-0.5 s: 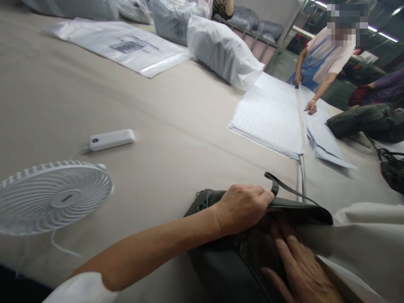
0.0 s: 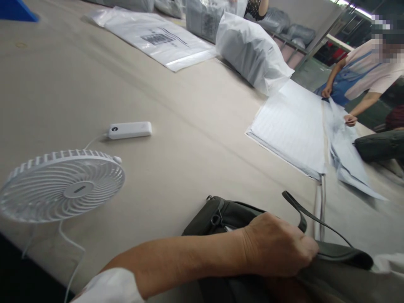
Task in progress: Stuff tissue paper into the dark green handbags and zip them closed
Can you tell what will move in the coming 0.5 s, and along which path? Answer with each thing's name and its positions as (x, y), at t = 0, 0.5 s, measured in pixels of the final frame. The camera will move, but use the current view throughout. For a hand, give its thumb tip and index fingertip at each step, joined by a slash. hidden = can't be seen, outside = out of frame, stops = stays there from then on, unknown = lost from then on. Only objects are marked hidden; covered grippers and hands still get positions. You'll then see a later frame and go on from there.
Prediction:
dark green handbag: (259, 265) (263, 298)
beige tissue paper sheet: (353, 282) (351, 297)
left hand: (302, 248)/(300, 252) (213, 202)/(220, 194)
right hand: (279, 229)/(263, 218) outside/(234, 270)

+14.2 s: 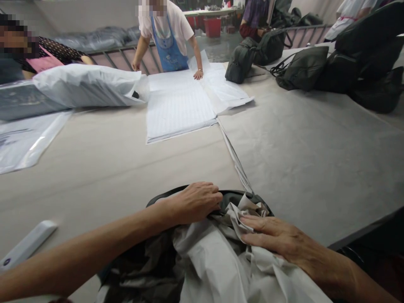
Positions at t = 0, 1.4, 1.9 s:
dark green handbag: (189, 248) (191, 226) (193, 230)
beige tissue paper sheet: (230, 257) (244, 211) (254, 244)
left hand: (217, 204)/(212, 205) (238, 227)/(247, 216) (235, 263)/(249, 250)
right hand: (264, 268)/(241, 244) (256, 223)/(253, 225) (233, 195)/(238, 192)

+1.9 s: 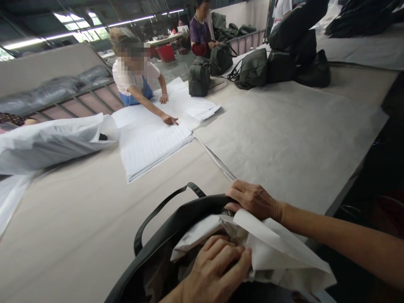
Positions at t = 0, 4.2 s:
dark green handbag: (196, 257) (217, 253)
beige tissue paper sheet: (256, 244) (223, 238)
left hand: (244, 271)/(253, 252) (226, 210)/(229, 205)
right hand: (225, 204)/(229, 199) (242, 200)/(257, 200)

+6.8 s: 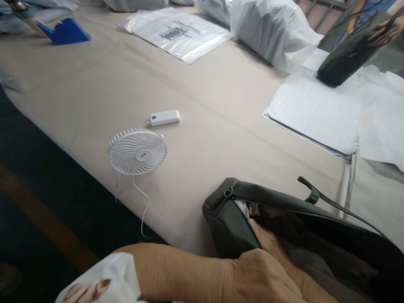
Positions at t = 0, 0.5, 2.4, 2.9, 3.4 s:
dark green handbag: (300, 248) (293, 256) (332, 278) (293, 252) (269, 215)
beige tissue paper sheet: hidden (340, 266) (337, 289) (301, 261) (284, 188)
left hand: outside outside (288, 185)/(288, 176) (277, 203)/(276, 198) (232, 191)/(235, 174)

